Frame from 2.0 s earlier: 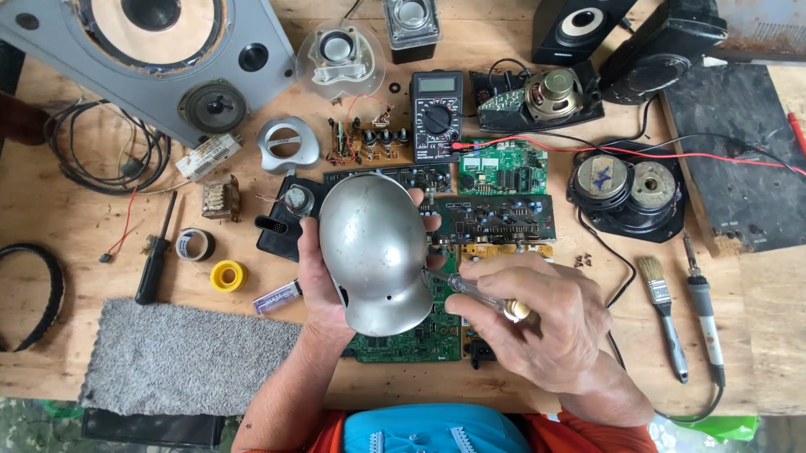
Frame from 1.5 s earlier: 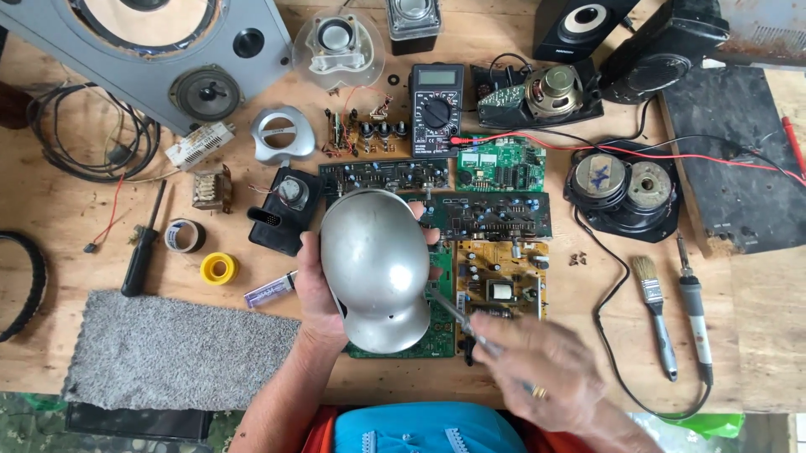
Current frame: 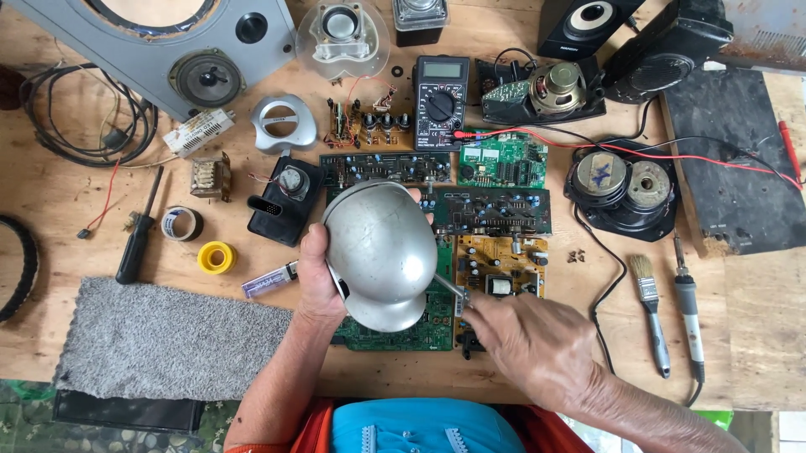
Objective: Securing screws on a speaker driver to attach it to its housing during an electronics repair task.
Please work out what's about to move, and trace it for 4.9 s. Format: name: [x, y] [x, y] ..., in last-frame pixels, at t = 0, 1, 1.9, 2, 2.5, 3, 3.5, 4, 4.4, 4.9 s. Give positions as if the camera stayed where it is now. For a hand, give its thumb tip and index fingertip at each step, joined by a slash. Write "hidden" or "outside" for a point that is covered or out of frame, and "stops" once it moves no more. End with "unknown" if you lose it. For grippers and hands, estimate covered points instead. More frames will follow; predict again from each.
silver speaker housing: [380, 255] [368, 249] [369, 247] [366, 246] [369, 247] [375, 252] [369, 257] [345, 262] [355, 267] [357, 261]
clear-handled tester screwdriver: [469, 298] [459, 292] [473, 275] [472, 278] [453, 274] [449, 285] [474, 287] [512, 278] [475, 258] [502, 261]
left hand: [315, 231]/[386, 188] [304, 224]/[369, 188] [296, 214]/[390, 182] [295, 212]/[391, 179] [309, 219]/[388, 184] [311, 227]/[371, 192] [304, 227]/[379, 190] [277, 223]/[389, 200] [282, 221]/[400, 208] [292, 215]/[414, 213]
right hand: [467, 313]/[479, 295] [476, 292]/[474, 284] [486, 271]/[479, 282] [482, 282]/[480, 276] [487, 274]/[474, 269] [470, 290]/[471, 284] [477, 292]/[489, 289] [521, 293]/[522, 282] [479, 266]/[483, 250] [505, 272]/[508, 256]

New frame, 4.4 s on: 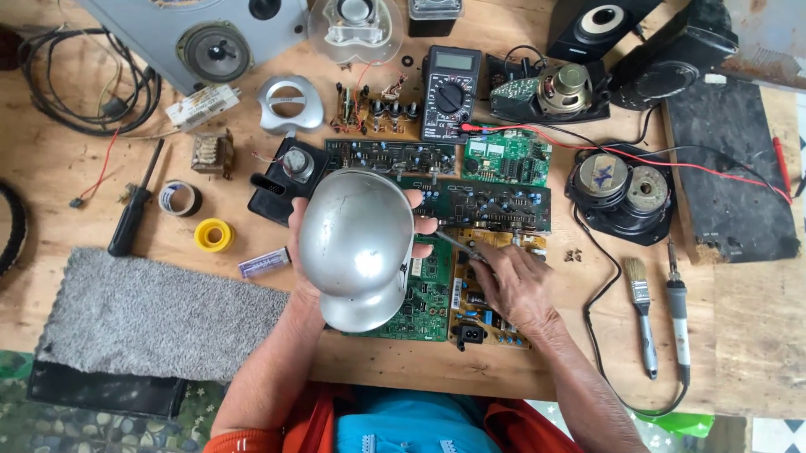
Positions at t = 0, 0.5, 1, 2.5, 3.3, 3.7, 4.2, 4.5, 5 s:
silver speaker housing: [356, 249] [359, 242] [373, 246] [401, 206] [403, 215] [400, 210] [404, 229] [419, 228] [453, 232]
clear-handled tester screwdriver: [472, 253] [498, 256] [502, 264] [606, 204] [553, 230] [553, 239] stops
left hand: [286, 198]/[405, 193] [296, 193]/[419, 199] [317, 204]/[421, 205] [340, 169]/[408, 158] [351, 180]/[394, 169] [351, 177]/[399, 162] [346, 191]/[403, 186] [364, 214]/[418, 194] [448, 287]/[410, 180]
right hand: [476, 261]/[481, 245] [502, 267]/[506, 251] [507, 275]/[517, 257] [601, 227]/[603, 229] [545, 239]/[561, 249] [623, 226]/[621, 224] [616, 215]/[609, 209] [616, 208]/[607, 206] [580, 232]/[584, 199]

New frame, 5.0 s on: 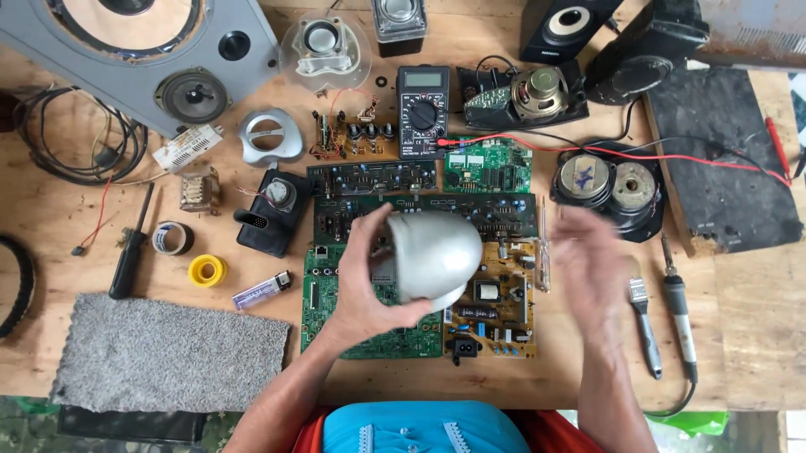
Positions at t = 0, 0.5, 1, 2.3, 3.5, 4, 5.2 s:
silver speaker housing: [432, 255] [442, 271] [432, 293] [410, 264] [416, 265] [412, 263] [409, 270]
left hand: [431, 311]/[387, 207] [465, 332]/[425, 228] [415, 299]/[429, 229] [363, 246]/[397, 228] [362, 252]/[396, 203] [360, 251]/[388, 208] [365, 263]/[401, 233]
right hand: [563, 243]/[565, 208] [467, 305]/[461, 215] [503, 289]/[467, 255] [642, 184]/[628, 185] [602, 197]/[593, 203] [606, 197]/[598, 204] [672, 305]/[671, 296]

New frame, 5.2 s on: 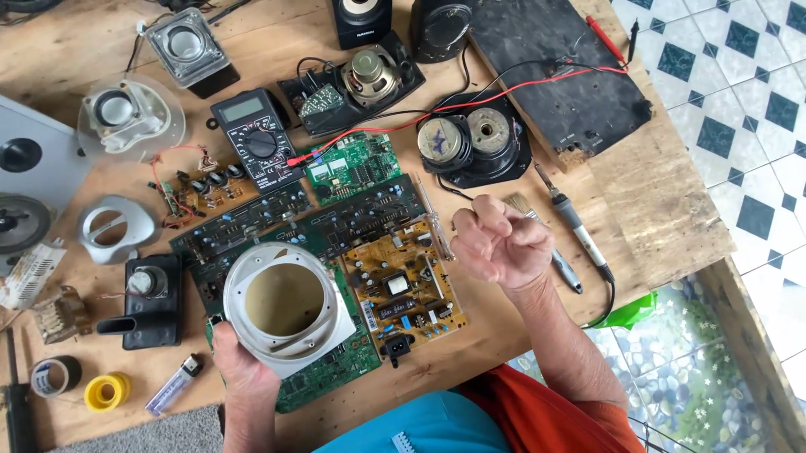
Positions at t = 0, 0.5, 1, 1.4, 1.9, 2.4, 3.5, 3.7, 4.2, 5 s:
silver speaker housing: [286, 307] [285, 302] [265, 304] [263, 307] [265, 304] [276, 298] [276, 304] [287, 300] [313, 303] [297, 303]
small speaker driver with blue-marked magnet: [443, 143] [443, 143] [443, 143] [432, 141] [414, 139] [412, 142] [314, 223] [285, 237] [270, 249] [239, 300]
left hand: [223, 327]/[269, 272] [238, 316]/[267, 290] [218, 318]/[231, 270] [209, 336]/[232, 254] [207, 330]/[234, 254] [215, 323]/[238, 250] [215, 328]/[251, 259] [222, 322]/[264, 259] [235, 292]/[299, 269] [225, 287]/[288, 268]
right hand: [510, 243]/[511, 233] [505, 168]/[487, 180] [468, 159]/[465, 167] [461, 153]/[458, 163] [448, 132]/[447, 143] [439, 126]/[437, 117] [312, 172]/[320, 155] [282, 190]/[294, 170] [269, 200]/[286, 187] [274, 283]/[271, 295]

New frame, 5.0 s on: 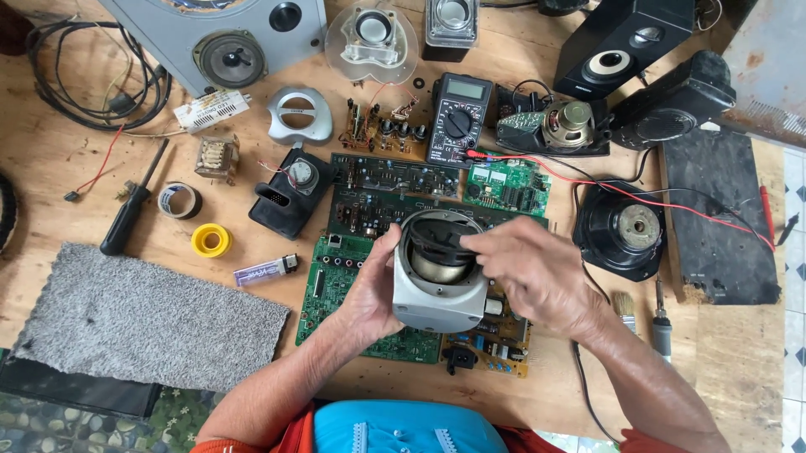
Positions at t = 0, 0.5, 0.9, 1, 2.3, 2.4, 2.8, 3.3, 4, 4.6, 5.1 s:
silver speaker housing: [440, 274] [440, 268] [442, 275] [445, 276] [440, 269] [446, 273] [453, 281] [454, 285] [453, 290] [457, 299] [455, 301]
clear-handled tester screwdriver: [553, 272] [553, 272] [553, 272] [553, 272] [553, 272] [553, 272] [548, 272] [587, 309] [528, 300] [534, 304] [524, 292]
small speaker driver with blue-marked magnet: [442, 248] [445, 259] [459, 273] [463, 277] [443, 262] [449, 267] [457, 277] [463, 288] [466, 295] [473, 313] [474, 315]
left hand: [398, 226]/[442, 240] [402, 242]/[427, 221] [420, 269]/[429, 219] [424, 273]/[431, 219] [400, 250]/[424, 218] [409, 257]/[431, 219] [421, 275]/[437, 218] [426, 282]/[443, 224] [429, 288]/[442, 225] [435, 299]/[454, 235] [441, 300]/[456, 239]
right hand: [482, 253]/[484, 262] [485, 290]/[482, 293] [474, 316]/[469, 249] [475, 324]/[463, 248] [568, 308]/[576, 310] [551, 300]/[561, 307] [540, 299]/[552, 307] [596, 333]/[589, 309] [547, 328]/[550, 299] [555, 322]/[545, 296] [549, 310]/[539, 283]

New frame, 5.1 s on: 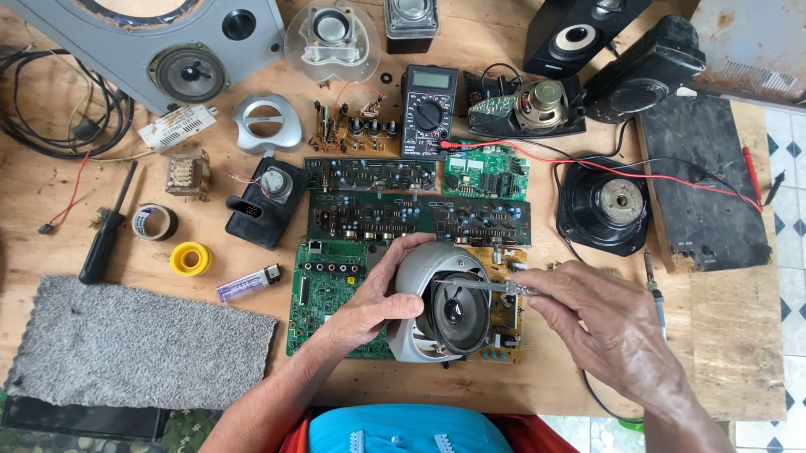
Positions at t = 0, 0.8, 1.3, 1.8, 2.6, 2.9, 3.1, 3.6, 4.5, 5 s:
silver speaker housing: [435, 301] [426, 287] [429, 281] [421, 271] [431, 281] [435, 284] [434, 286] [437, 292] [428, 287] [420, 285]
clear-handled tester screwdriver: [497, 287] [500, 276] [517, 286] [508, 293] [487, 286] [488, 289] [487, 291] [483, 290] [476, 280] [515, 273]
small speaker driver with blue-marked magnet: [456, 312] [461, 296] [471, 284] [463, 283] [449, 293] [449, 292] [446, 296] [442, 301] [435, 289] [421, 289]
left hand: [417, 302]/[433, 237] [438, 318]/[412, 227] [448, 312]/[407, 219] [439, 301]/[388, 215] [428, 305]/[402, 221] [419, 305]/[410, 222] [415, 307]/[411, 222] [409, 312]/[418, 226] [407, 300]/[412, 222] [378, 289]/[407, 218]
right hand: [528, 301]/[515, 275] [499, 283]/[496, 270] [515, 291]/[516, 279] [513, 306]/[519, 285] [485, 294]/[496, 281] [479, 297]/[500, 285] [479, 299]/[506, 287] [475, 291]/[507, 285] [468, 284]/[491, 267] [514, 285]/[543, 274]

